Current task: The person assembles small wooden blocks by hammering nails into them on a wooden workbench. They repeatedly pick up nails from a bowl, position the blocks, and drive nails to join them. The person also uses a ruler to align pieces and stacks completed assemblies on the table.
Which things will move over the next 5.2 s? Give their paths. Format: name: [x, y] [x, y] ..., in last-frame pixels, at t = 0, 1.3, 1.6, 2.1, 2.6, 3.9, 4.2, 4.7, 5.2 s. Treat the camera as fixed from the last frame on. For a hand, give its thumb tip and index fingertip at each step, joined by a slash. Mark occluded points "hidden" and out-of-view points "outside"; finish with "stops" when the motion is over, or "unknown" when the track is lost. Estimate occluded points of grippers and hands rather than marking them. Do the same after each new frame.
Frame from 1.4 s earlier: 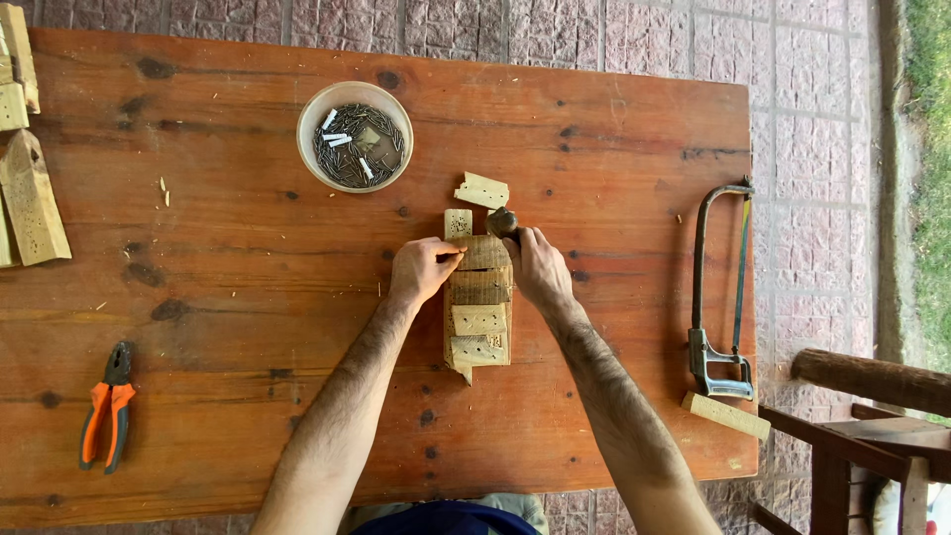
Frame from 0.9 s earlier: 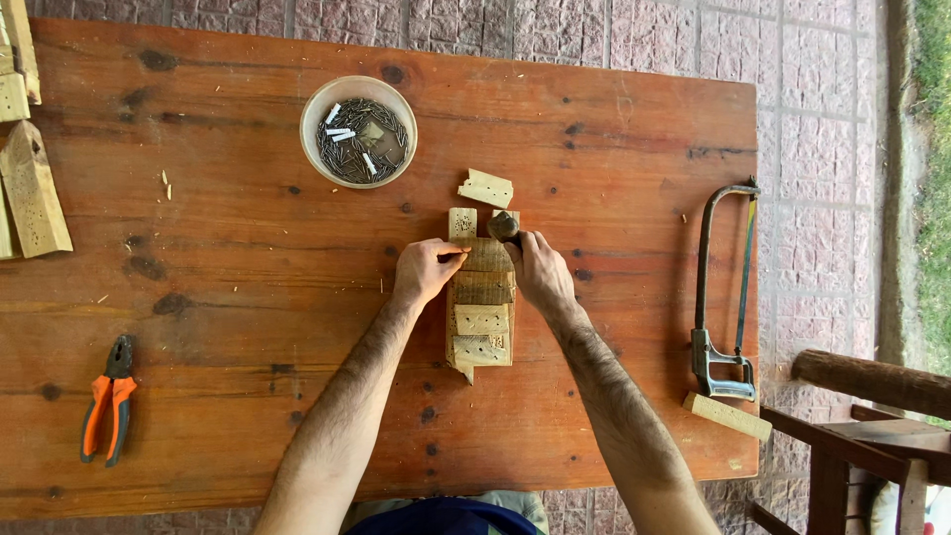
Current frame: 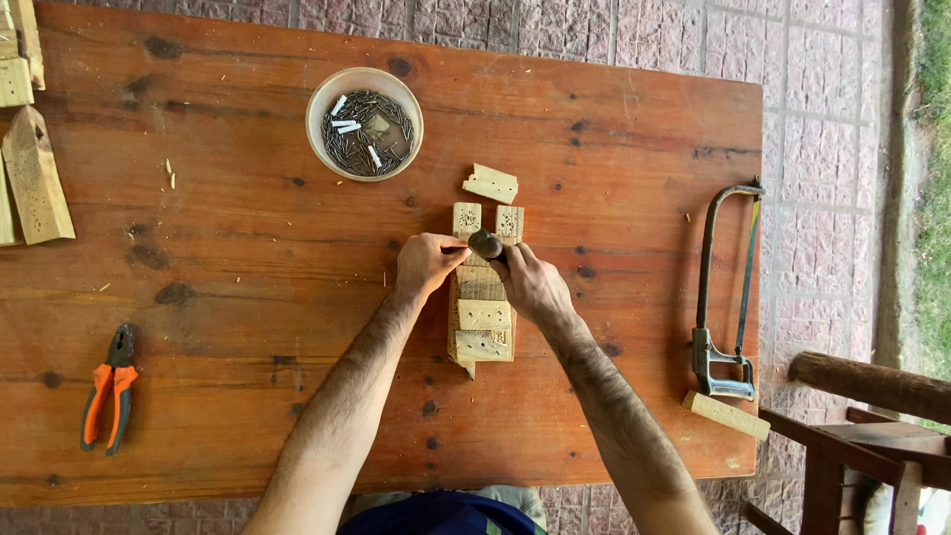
hammer with dark metal head: [487, 247] [501, 241] [486, 245] [495, 250] [486, 257] [487, 248] [480, 249] [536, 245] [559, 260]
left hand: [468, 249]/[472, 243] [473, 256]/[470, 229] [474, 252]/[470, 228] [473, 256]/[468, 231] [475, 259]/[472, 232] [481, 269]/[470, 232] [481, 266]/[467, 235] [473, 255]/[472, 236] [471, 247]/[467, 245]
right hand: [494, 262]/[503, 255] [492, 261]/[513, 264] [476, 266]/[499, 266] [485, 267]/[504, 268] [483, 273]/[502, 274] [483, 268]/[499, 266] [485, 263]/[500, 261] [525, 259]/[543, 267] [551, 271]/[565, 285]

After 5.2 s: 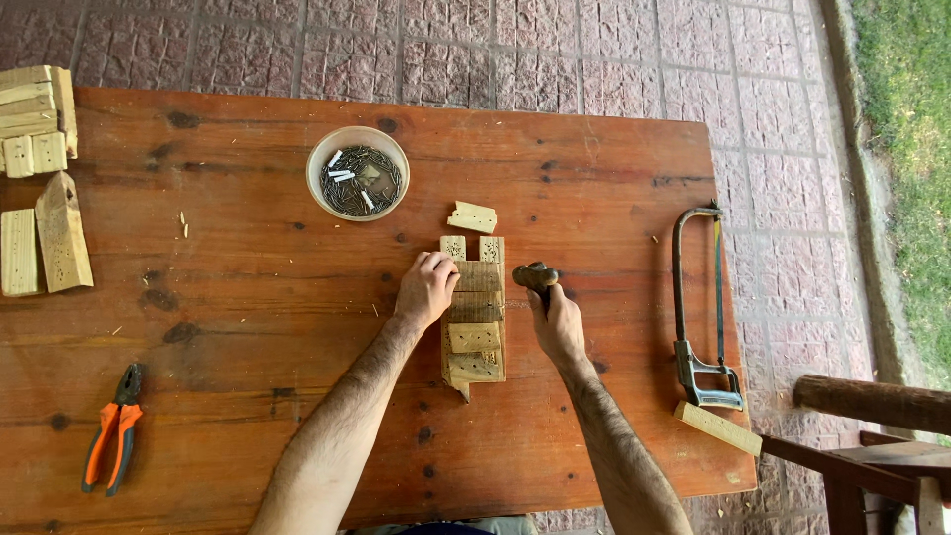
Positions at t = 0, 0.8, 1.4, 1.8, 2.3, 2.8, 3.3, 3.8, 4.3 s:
small metal nail: hidden hidden hidden [450, 273] [485, 275] [487, 275] [490, 276] stops
left hand: [457, 276]/[453, 275] [391, 330]/[399, 311] [427, 304]/[419, 297] [447, 280]/[448, 270] [484, 278]/[484, 275] [485, 280]/[489, 266] [486, 280]/[490, 258] [486, 281]/[488, 266] [494, 278]/[496, 274]
right hand: [529, 290]/[544, 303] [517, 295]/[531, 310] [530, 306]/[540, 323] [535, 301]/[540, 317] [542, 293]/[545, 306] [535, 292]/[541, 303] stops

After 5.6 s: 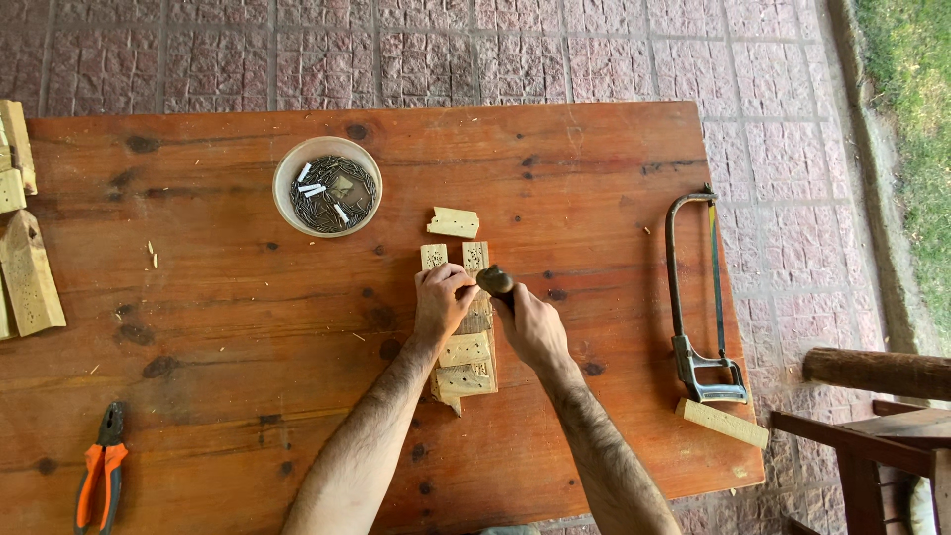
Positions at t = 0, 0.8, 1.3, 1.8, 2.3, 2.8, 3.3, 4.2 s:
left hand: [477, 285]/[475, 284] [446, 282]/[446, 269] [456, 297]/[449, 266] stops

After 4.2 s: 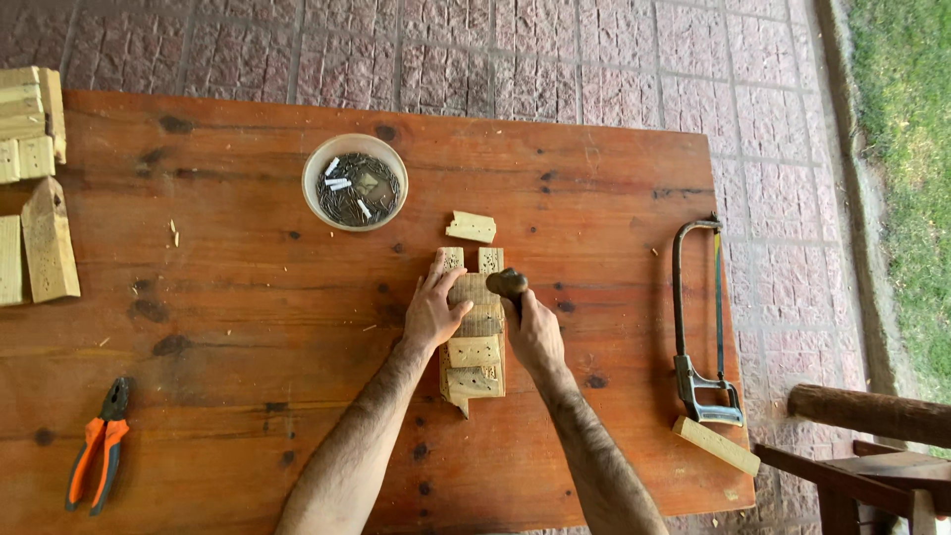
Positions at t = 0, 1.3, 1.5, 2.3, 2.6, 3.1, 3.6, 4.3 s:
hammer with dark metal head: [508, 285] [540, 303] stops
small notched wooden slat: [471, 227] [471, 227] [471, 227] [471, 227] [471, 227] [472, 229] [475, 234] [468, 258]
left hand: [472, 302]/[466, 270] [503, 318]/[496, 287] [503, 313]/[495, 286] [482, 289]/[482, 285] [427, 282]/[433, 277] [460, 234]/[468, 206] [468, 238]/[472, 229] [466, 266]/[468, 244]
right hand: [501, 301]/[514, 309] [533, 310]/[542, 326] [534, 309]/[542, 325] [538, 315]/[545, 330] [534, 315]/[542, 326] stops

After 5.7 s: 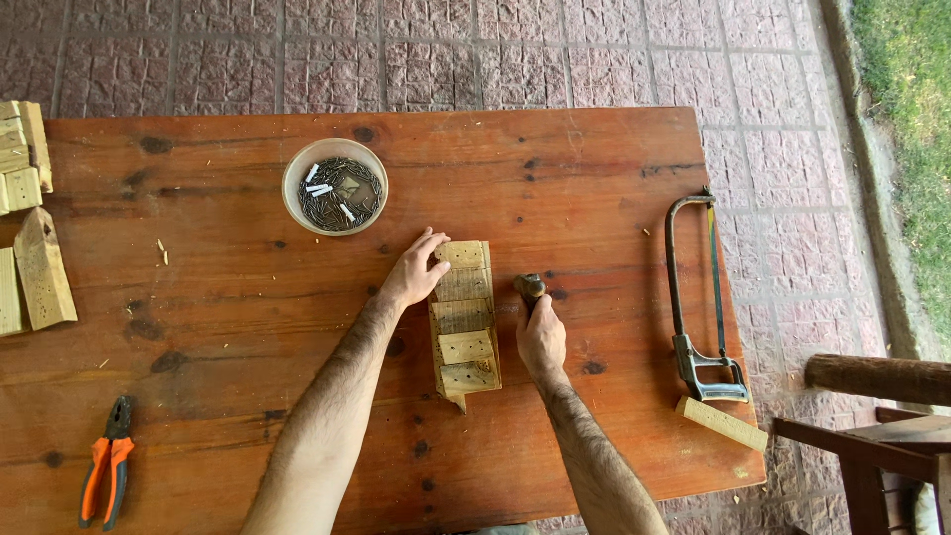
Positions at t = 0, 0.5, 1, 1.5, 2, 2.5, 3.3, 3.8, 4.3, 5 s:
hammer with dark metal head: [530, 288] [532, 286] [511, 246] [504, 222] stops
left hand: [448, 264]/[450, 239] [404, 247]/[408, 236] [343, 215]/[344, 207] [370, 200]/[377, 186] [370, 198]/[376, 181] [372, 197]/[371, 186] [377, 192]/[379, 181] [380, 200]/[382, 198] [388, 212]/[389, 209] [374, 214]/[371, 211]
right hand: [520, 301]/[535, 311] [520, 297]/[536, 307] [503, 255]/[517, 267] [493, 230]/[510, 244] stops

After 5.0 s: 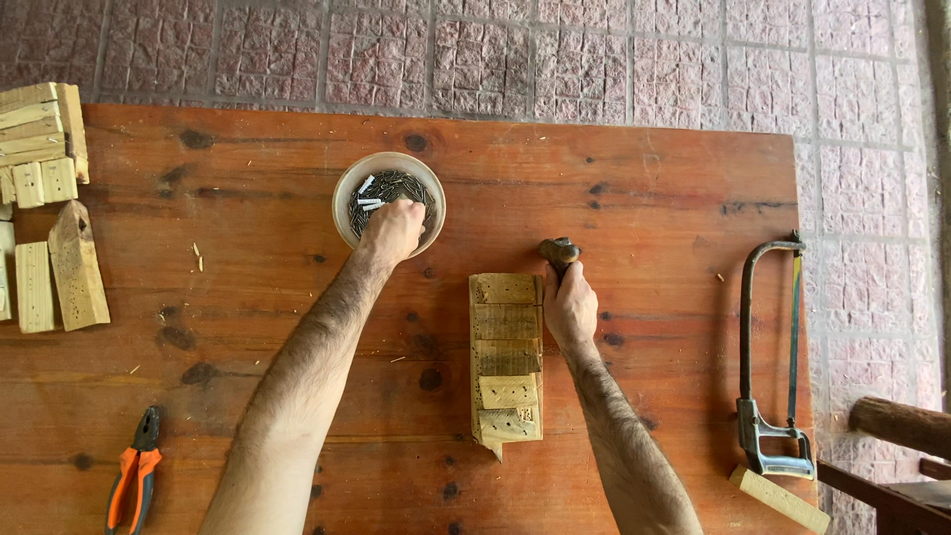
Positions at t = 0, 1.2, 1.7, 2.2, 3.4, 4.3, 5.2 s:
small metal nail: hidden [433, 216] [518, 281] [530, 285] stops
left hand: [418, 230]/[415, 226] [433, 218]/[432, 220] [515, 280]/[517, 276] [526, 286]/[530, 281] stops
right hand: [548, 265]/[563, 279] [545, 264]/[562, 278] [547, 272]/[565, 272] [550, 274]/[556, 277] [544, 277]/[557, 276] [540, 279]/[555, 275] [534, 281]/[556, 278]

